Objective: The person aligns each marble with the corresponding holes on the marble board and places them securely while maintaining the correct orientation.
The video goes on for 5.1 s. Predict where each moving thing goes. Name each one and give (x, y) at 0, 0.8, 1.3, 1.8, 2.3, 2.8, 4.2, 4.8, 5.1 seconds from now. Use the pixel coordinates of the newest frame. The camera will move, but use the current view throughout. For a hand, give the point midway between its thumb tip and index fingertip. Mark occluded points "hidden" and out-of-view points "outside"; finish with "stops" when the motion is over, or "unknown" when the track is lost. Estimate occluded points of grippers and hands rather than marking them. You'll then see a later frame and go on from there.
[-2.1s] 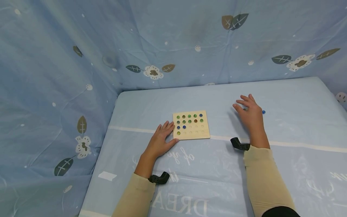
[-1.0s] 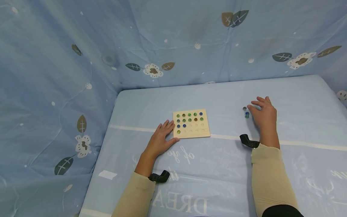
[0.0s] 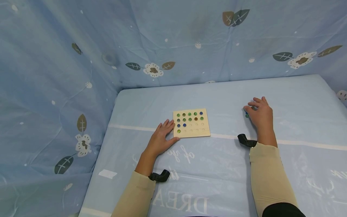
brown glass marble: (245, 108) (244, 108) (244, 108) (242, 106) (228, 105) (215, 108) (193, 120) (186, 127) (185, 130)

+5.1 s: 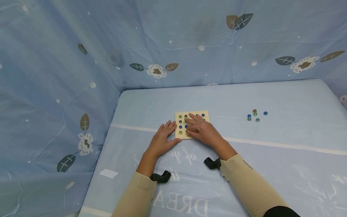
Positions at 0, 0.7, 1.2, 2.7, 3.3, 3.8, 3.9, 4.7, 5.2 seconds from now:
right hand: (185, 132) (185, 133) (184, 129) (222, 107) (251, 101) (266, 102) (267, 103) (264, 109) (264, 110)

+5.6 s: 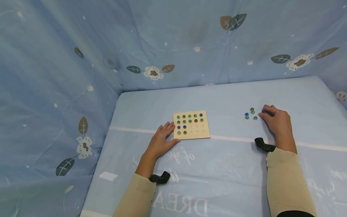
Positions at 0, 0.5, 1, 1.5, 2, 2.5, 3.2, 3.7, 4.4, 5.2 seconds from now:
blue glass marble: (264, 111) (263, 111) (263, 110) (245, 104) (222, 108) (202, 119) (195, 123) (192, 124) stops
right hand: (261, 109) (262, 109) (262, 108) (244, 102) (219, 108) (200, 119) (192, 124) (188, 125) (187, 126) unknown

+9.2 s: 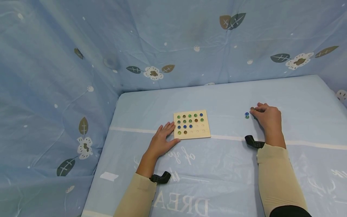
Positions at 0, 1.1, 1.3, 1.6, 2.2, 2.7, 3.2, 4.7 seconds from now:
green glass marble: (253, 112) (241, 105) (234, 105) (222, 108) (203, 117) (200, 120) (196, 123) (191, 131)
right hand: (252, 110) (241, 102) (233, 104) (219, 107) (201, 116) (197, 120) (193, 123) (188, 133)

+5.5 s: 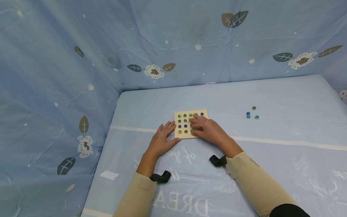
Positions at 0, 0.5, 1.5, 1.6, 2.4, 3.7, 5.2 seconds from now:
brown glass marble: (254, 108) (254, 108) (254, 108) (254, 108) (254, 108) (253, 108) (210, 116)
right hand: (189, 130) (197, 122) (230, 108) (232, 107) (253, 106) (252, 108) (208, 117)

